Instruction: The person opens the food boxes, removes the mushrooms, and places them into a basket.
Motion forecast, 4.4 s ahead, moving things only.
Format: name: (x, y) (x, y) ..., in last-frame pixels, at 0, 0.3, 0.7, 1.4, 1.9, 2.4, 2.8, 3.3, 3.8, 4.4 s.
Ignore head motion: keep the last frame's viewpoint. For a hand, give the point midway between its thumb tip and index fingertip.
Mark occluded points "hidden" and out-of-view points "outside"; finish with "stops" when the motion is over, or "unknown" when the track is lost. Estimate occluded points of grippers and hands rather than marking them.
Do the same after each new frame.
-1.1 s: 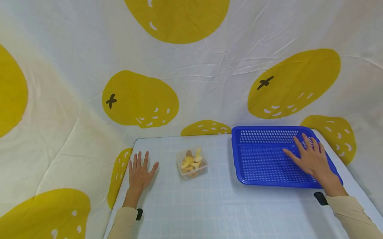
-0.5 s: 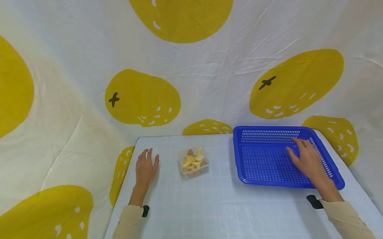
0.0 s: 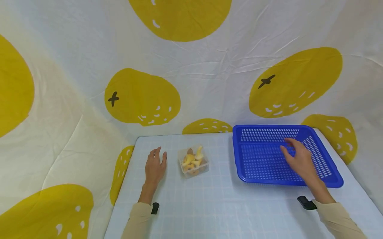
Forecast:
left hand: (161, 152) (167, 152) (173, 153) (178, 155) (178, 156) (181, 158) (185, 165) (188, 168) stops
right hand: (285, 145) (278, 147) (266, 149) (244, 156) (227, 162) (212, 173) (207, 175) (201, 175) stops

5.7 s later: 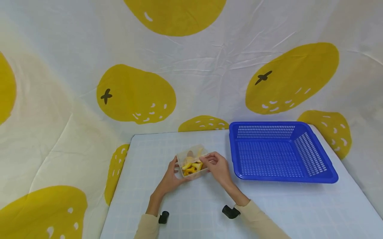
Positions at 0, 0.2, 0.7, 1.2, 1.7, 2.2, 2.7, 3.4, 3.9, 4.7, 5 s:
yellow mushroom: (189, 163) (189, 163) (189, 163) (189, 163) (189, 163) (189, 163) (189, 163) (189, 163) (189, 165) (201, 154) (209, 149)
left hand: (183, 167) (182, 165) (178, 159) stops
right hand: (202, 159) (204, 154) (202, 148) (198, 139) (196, 130) (199, 139) (198, 142) (187, 162) (188, 169) (198, 156) (207, 151)

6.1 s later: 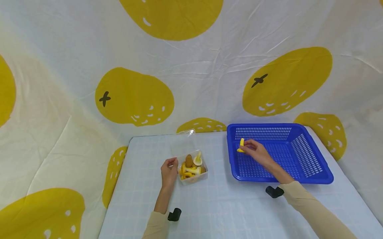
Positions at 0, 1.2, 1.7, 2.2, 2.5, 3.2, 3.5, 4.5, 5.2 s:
yellow mushroom: (241, 146) (240, 157) stops
yellow mushroom: (194, 171) (194, 171) (194, 171) (194, 171) (194, 171) (194, 171) (192, 170) (199, 159) (216, 152)
right hand: (242, 146) (243, 156) (236, 148) (220, 147) (210, 148) (191, 162) (189, 172) (197, 156) (215, 150)

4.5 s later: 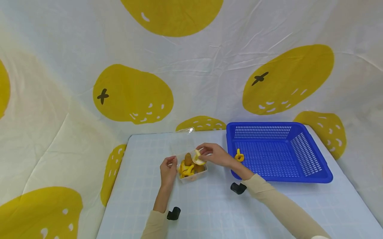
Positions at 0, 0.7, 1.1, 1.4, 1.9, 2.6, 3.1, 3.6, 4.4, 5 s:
yellow mushroom: (198, 158) (215, 151) (229, 148) (238, 149) (249, 152) (250, 158) (252, 157) (256, 156) stops
right hand: (196, 155) (215, 149) (230, 145) (240, 145) (251, 147) (252, 156) (251, 153) (248, 149) (231, 145) (212, 148)

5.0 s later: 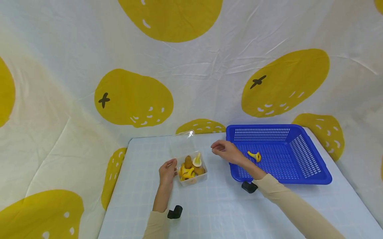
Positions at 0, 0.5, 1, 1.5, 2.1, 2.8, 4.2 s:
yellow mushroom: (190, 172) (190, 172) (190, 172) (190, 172) (196, 162) (226, 151) (246, 170)
right hand: (212, 150) (195, 161) (188, 173) (187, 176) (198, 166) (228, 154) (250, 174)

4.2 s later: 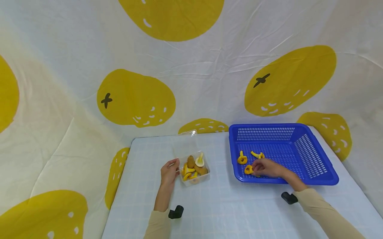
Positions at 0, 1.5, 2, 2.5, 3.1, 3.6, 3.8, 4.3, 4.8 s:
yellow mushroom: (200, 161) (200, 161) (200, 161) (200, 161) (199, 162) (198, 162) (196, 162) (199, 155) (214, 150)
right hand: (253, 174) (232, 153) (213, 152) (200, 157) (197, 164) (197, 163) (195, 163) (200, 157) (216, 151)

